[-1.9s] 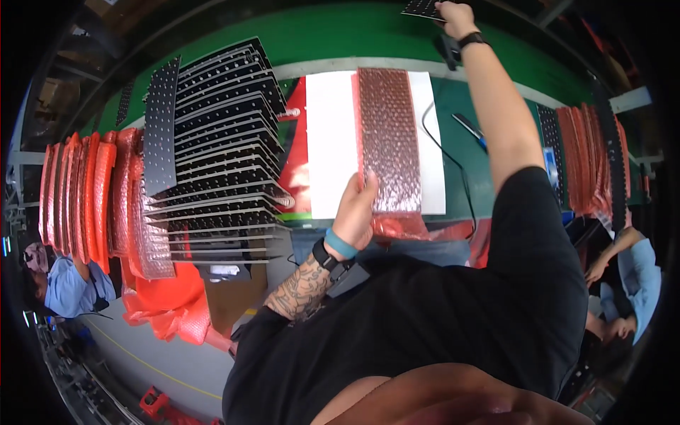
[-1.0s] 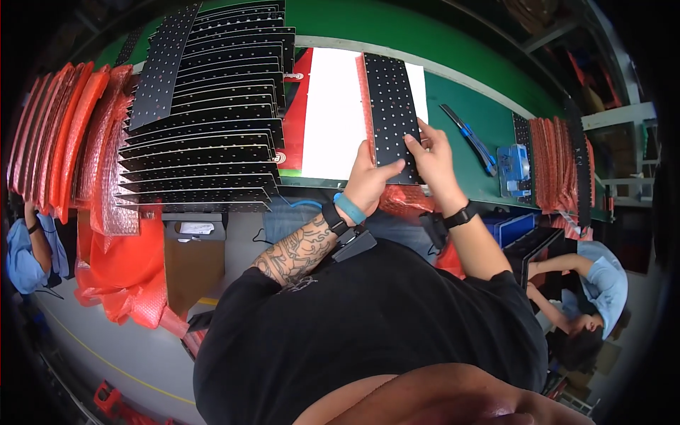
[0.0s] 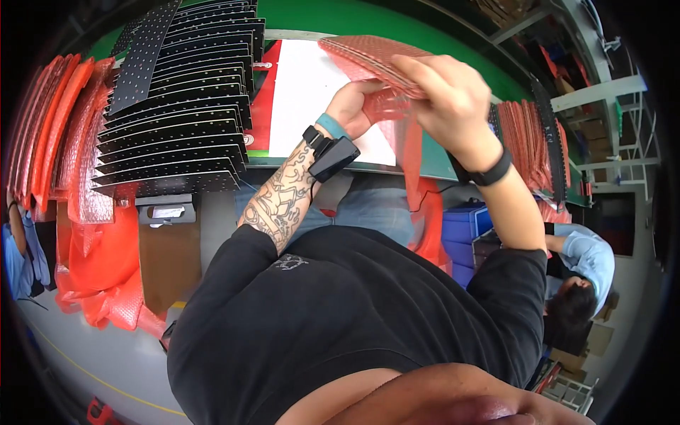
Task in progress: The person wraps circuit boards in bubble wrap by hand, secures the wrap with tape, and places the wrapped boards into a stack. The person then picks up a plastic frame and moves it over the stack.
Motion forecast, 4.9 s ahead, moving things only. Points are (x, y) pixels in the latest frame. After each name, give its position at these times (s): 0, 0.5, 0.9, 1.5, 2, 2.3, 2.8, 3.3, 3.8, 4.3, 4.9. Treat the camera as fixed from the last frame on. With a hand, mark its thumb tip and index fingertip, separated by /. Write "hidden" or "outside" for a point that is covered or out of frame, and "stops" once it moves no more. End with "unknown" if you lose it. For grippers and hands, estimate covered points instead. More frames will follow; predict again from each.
bundle of circuit boards in red bubble wrap: (377, 64) (352, 94) (361, 94) (353, 111) (358, 95) (351, 78) stops
blue and black utility knife: (440, 121) (440, 121) (440, 121) (440, 121) (440, 121) (440, 121) (440, 121) (440, 121) (427, 113) (384, 137) (437, 133)
long red bubble wrap strip: (412, 159) (363, 193) (394, 199) (382, 205) (279, 189) (305, 164) (326, 162) (326, 188) (349, 184) (357, 193) (375, 223)
left hand: (380, 78)/(395, 76) (340, 113)/(363, 118) (318, 123)/(347, 122) (314, 131)/(340, 127) (336, 126)/(345, 129) (341, 98)/(347, 100) (352, 105)/(343, 105) (340, 127)/(338, 97) (338, 139)/(341, 120) (344, 154)/(340, 125) (347, 177)/(351, 138)
right hand: (419, 84)/(404, 64) (353, 147)/(358, 114) (362, 164)/(366, 157) (361, 152)/(375, 159) (357, 153)/(367, 165) (358, 178)/(371, 185) (362, 196)/(365, 203) (356, 224)/(357, 233) (431, 114)/(436, 106) (379, 141)/(367, 133) (434, 131)/(434, 124)

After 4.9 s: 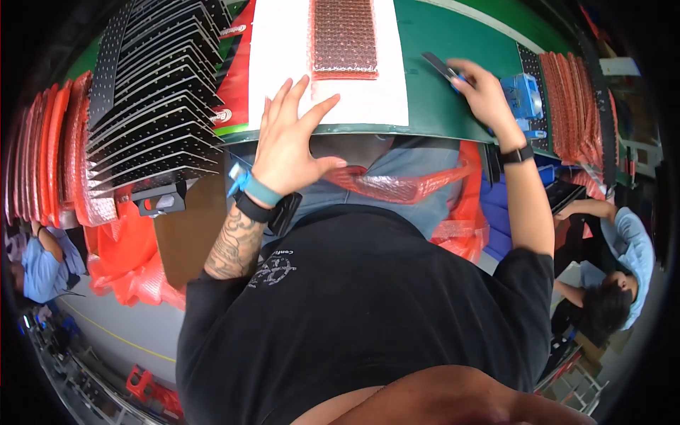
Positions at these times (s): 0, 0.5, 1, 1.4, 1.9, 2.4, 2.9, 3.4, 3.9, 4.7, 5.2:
blue and black utility knife: (459, 83) (453, 68) stops
small piece of clear tape: hidden hidden hidden hidden hidden (533, 129) (525, 155) (351, 66) (349, 47) (340, 73) (339, 63)
left hand: (339, 147)/(336, 100) (388, 134)/(395, 97) (521, 135)/(545, 105) (521, 131)/(543, 107) (520, 130)/(543, 115) unknown
right hand: (455, 81)/(455, 72) (539, 119)/(539, 121) (533, 113)/(533, 121) (539, 133)/(538, 148) (529, 128)/(526, 142) (532, 130)/(528, 141) (519, 150)/(518, 155) (364, 103)/(357, 62) (365, 97)/(353, 53) (362, 92)/(373, 82) (352, 74)/(356, 58)

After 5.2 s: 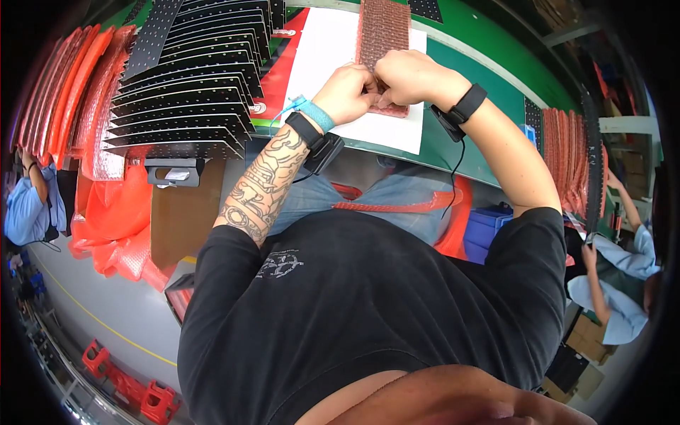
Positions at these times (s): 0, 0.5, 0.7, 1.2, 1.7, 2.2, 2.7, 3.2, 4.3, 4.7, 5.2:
bundle of circuit boards in red bubble wrap: (382, 53) (381, 54) (382, 54) (374, 50) (506, 38) (617, 209) (599, 183) stops
long red bubble wrap strip: (409, 205) (409, 205) (409, 205) (409, 205) (409, 205) (409, 205) (409, 205) (409, 205) (427, 222) (540, 298) (574, 293)
black dotted circuit board: (425, 8) (425, 8) (425, 8) (425, 8) (468, 25) (488, 34) (488, 37) (476, 22) (331, 66) (373, 88) (370, 102)
left hand: (374, 96)/(372, 93) (379, 96)/(369, 81) (377, 96)/(368, 76) (373, 48)/(369, 59) (531, 66)/(523, 54) (497, 40)/(480, 13) (498, 46)/(476, 16) (485, 40)/(462, 21) (334, 123)/(312, 81) (395, 142)/(401, 98) (524, 256)/(527, 238)
right hand: (386, 99)/(392, 87) (389, 96)/(401, 76) (386, 87)/(403, 73) (390, 62)/(389, 70) (553, 115)/(548, 99) (621, 249)/(620, 240) (603, 209)/(598, 206) (625, 275)/(628, 270) (449, 213)/(450, 202) (593, 263)/(596, 251) (602, 240)/(601, 218)

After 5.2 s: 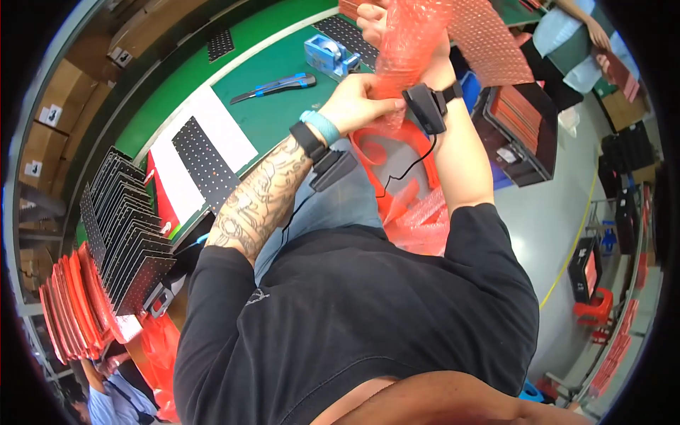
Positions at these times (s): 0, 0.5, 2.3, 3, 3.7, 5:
long red bubble wrap strip: (412, 48) (348, 46) (363, 80) (226, 195) (216, 187) (268, 198)
black dotted circuit board: (206, 163) (206, 163) (206, 163) (206, 163) (211, 127) (205, 162)
left hand: (403, 105)/(401, 91) (364, 120)/(368, 87) (371, 184)/(376, 157) (231, 215)/(224, 200) (216, 197)/(210, 185) (235, 187)/(240, 174)
right hand: outside (353, 62)/(364, 34) (319, 84)/(306, 79) (223, 60)/(235, 63) (223, 124)/(234, 111) (228, 144)/(224, 125)

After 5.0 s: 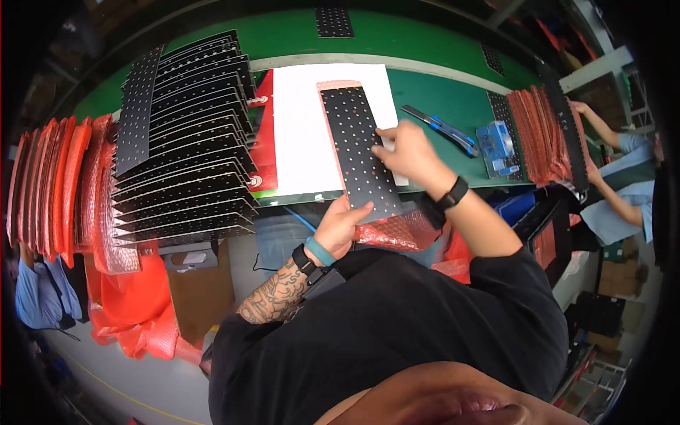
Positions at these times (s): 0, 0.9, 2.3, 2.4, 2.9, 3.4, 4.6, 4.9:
long red bubble wrap strip: (382, 223) (423, 105) (352, 124) (365, 117) (386, 177) (389, 186) (268, 185) (301, 213)
black dotted circuit board: (359, 152) (483, 36) (355, 116) (369, 109) hidden hidden hidden hidden
black dotted circuit board: (334, 21) (334, 21) (378, 29) (399, 26) (377, 100) (361, 108) (234, 144) (265, 140)
black dotted circuit board: (492, 58) (492, 58) (492, 58) (492, 58) hidden hidden (536, 81) (506, 65)
left hand: (373, 200)/(380, 188) (406, 116)/(423, 122) (341, 159)/(349, 153) (351, 151)/(358, 146) (369, 136)/(377, 127) (369, 142)/(369, 128) (253, 200)/(250, 194) (270, 190)/(269, 184)
right hand: (378, 144)/(382, 119) (532, 55)/(533, 30) (384, 27)/(401, 27) (391, 21)/(404, 23) (401, 103)/(400, 89) (381, 124)/(389, 107) (522, 75)/(524, 82) (486, 52)/(493, 57)

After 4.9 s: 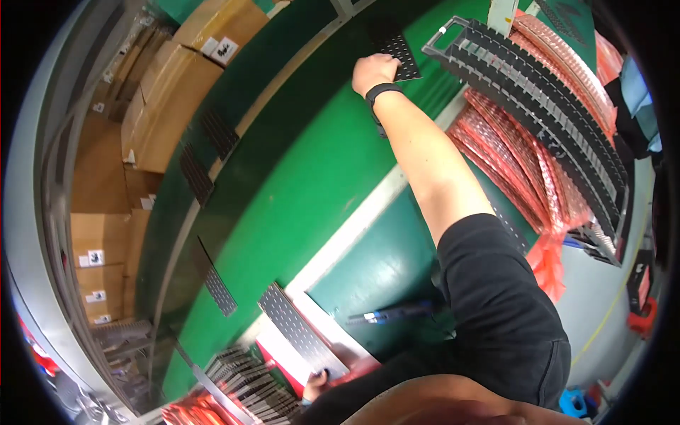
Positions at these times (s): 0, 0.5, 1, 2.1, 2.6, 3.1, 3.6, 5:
long red bubble wrap strip: (356, 369) (365, 372) (370, 368) (362, 375) (356, 382) (358, 380) (358, 383) (360, 395)
black dotted circuit board: (300, 329) (311, 321) (307, 339) (302, 349) (307, 353) (302, 346) (302, 349) (313, 356)
black dotted circuit board: (396, 56) (395, 71) (411, 207) (197, 275) (172, 227) (183, 212) (202, 189) hidden
black dotted circuit board: (217, 283) (217, 283) (217, 283) (217, 283) (217, 283) (217, 283) (246, 258) hidden
left hand: (326, 376)/(324, 367) (331, 366)/(329, 353) (326, 364)/(321, 349) (332, 365)/(323, 349) (343, 371)/(335, 352) (340, 369)/(331, 351) (334, 371)/(326, 353) (332, 388)/(323, 372)
right hand: (364, 71)/(376, 62) (368, 75)/(375, 70) (461, 286)/(445, 252) (193, 266)/(194, 258) (180, 224)/(176, 221) (209, 240)/(213, 219) (266, 190)/(272, 184) (297, 119)/(294, 117)

